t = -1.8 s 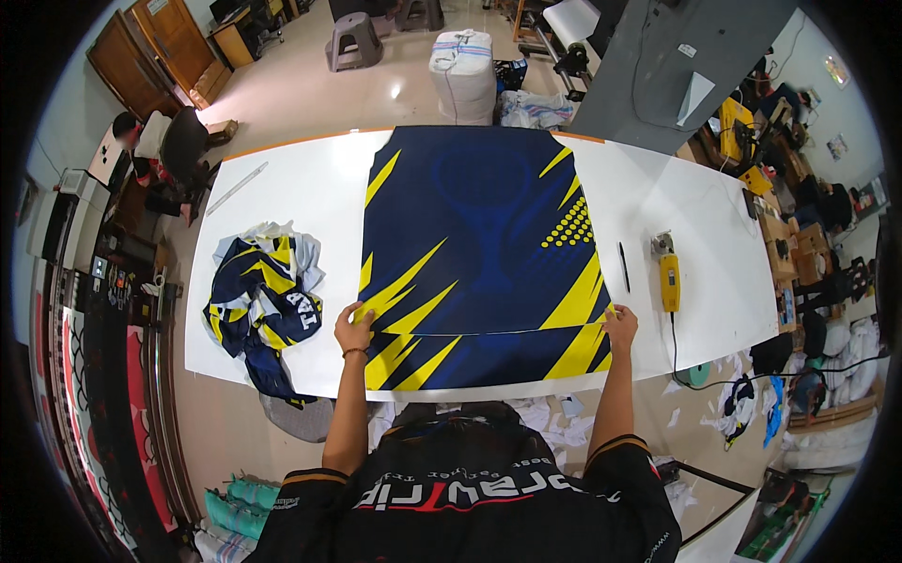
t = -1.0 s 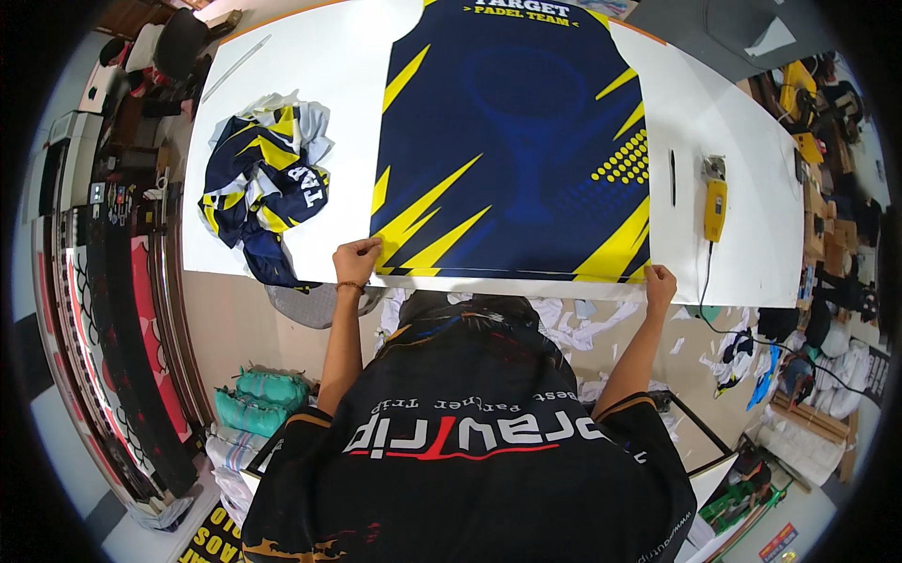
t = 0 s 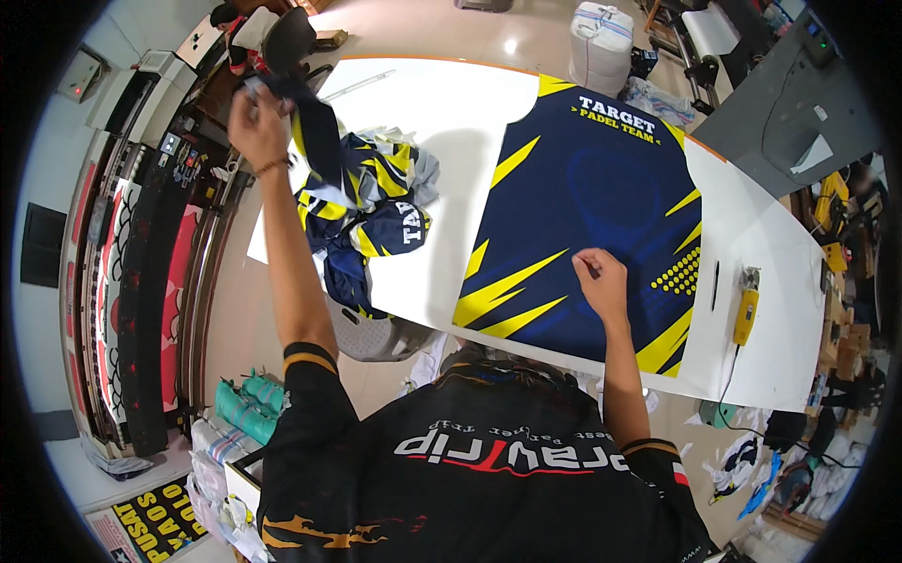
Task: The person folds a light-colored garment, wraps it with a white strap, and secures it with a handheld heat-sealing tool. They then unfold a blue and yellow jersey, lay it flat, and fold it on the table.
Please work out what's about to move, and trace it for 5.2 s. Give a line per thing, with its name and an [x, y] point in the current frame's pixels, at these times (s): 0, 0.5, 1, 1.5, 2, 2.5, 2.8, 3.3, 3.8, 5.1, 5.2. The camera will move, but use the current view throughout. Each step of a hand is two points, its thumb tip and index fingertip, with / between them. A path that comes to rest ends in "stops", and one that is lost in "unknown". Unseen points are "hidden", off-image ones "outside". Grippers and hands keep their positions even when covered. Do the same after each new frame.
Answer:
navy and yellow jersey body panel: [378, 239] [378, 239] [378, 239] [380, 240] [363, 112] [473, 78] [604, 149] [671, 130] [616, 238] [648, 245] [652, 246]
navy and yellow sleeve piece: [316, 134] [406, 86] [464, 110] [427, 119] stops
left hand: [264, 89]/[271, 90] outside [301, 175]/[303, 181] [368, 276]/[355, 272] [342, 202]/[339, 206] [383, 7]/outside unknown
right hand: [579, 260]/[581, 258] [488, 189]/[518, 109] [452, 109]/[462, 128] [420, 236]/[428, 222] [365, 25]/[359, 21] outside [523, 188]/[653, 94] [715, 274]/[729, 268] [629, 364]/[644, 336] [640, 300]/[675, 281] [630, 294]/[659, 266]

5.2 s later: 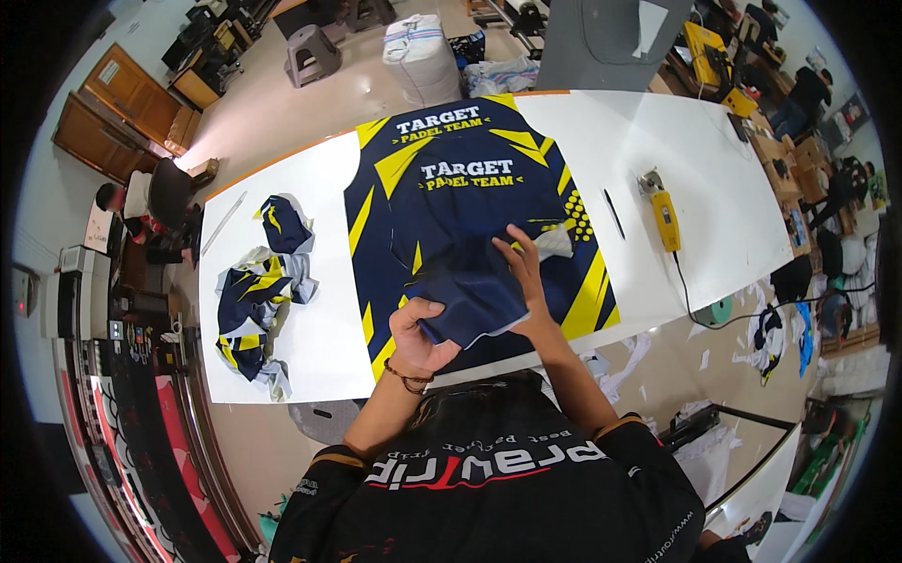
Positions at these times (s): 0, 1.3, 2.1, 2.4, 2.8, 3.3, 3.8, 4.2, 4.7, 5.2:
navy and yellow jersey body panel: [472, 239] [413, 81] [452, 183] [468, 217] [466, 236] [468, 242] [458, 235] stops
navy and yellow sleeve piece: hidden hidden [257, 287] [257, 287] [257, 287] [257, 287] [257, 287] [251, 290] [189, 280] [299, 233]
left hand: [431, 309]/[457, 268] [217, 21]/[224, 15] [360, 278]/[353, 280] [375, 312]/[372, 313] [385, 354]/[383, 350] [386, 367]/[383, 363] [314, 339]/[303, 336] [217, 289]/[214, 284] [159, 225]/[153, 214] [184, 290]/[186, 295]
right hand: [493, 289]/[502, 248] outside [588, 251]/[581, 236] [590, 268]/[592, 264] [603, 292]/[611, 274] [615, 297]/[623, 281] [618, 288]/[628, 274] [536, 258]/[539, 247] [250, 291]/[231, 218] [268, 214]/[252, 202]

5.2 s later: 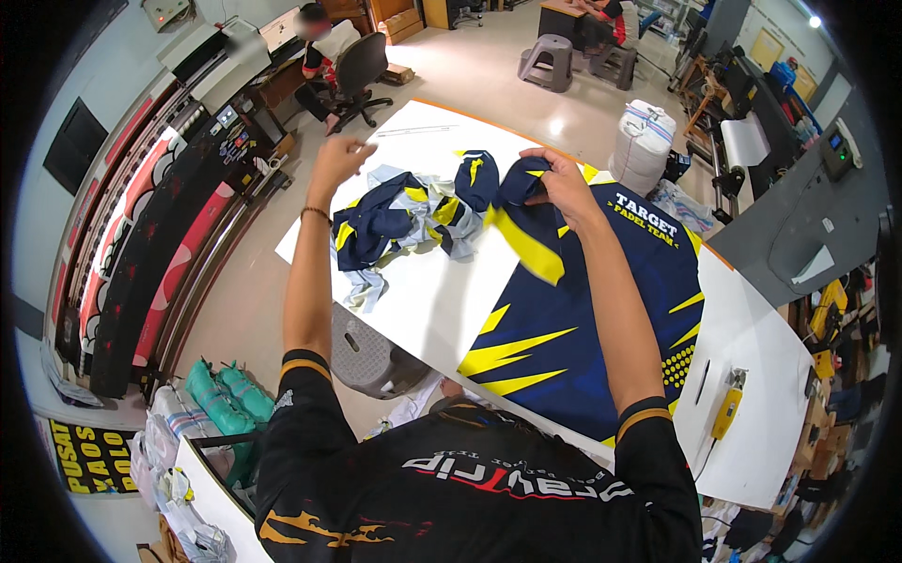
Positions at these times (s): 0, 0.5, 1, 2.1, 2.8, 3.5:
navy and yellow sleeve piece: [528, 211] [491, 184] [491, 184] [491, 184] [491, 184] hidden
navy and yellow sleeve piece: [381, 218] [375, 193] [443, 163] [525, 314] [505, 185] hidden
navy and yellow sleeve piece: hidden [424, 203] [424, 203] [424, 203] [406, 200] [445, 218]
left hand: [380, 151]/[372, 155] [355, 178]/[350, 179] [425, 125]/[417, 127] [493, 282]/[492, 272] [383, 185]/[382, 183] [416, 125]/[405, 127]
right hand: [531, 177]/[522, 154] [473, 235]/[475, 218] [463, 145]/[465, 140] [517, 291]/[520, 245] [485, 226]/[495, 199] [503, 167]/[488, 158]

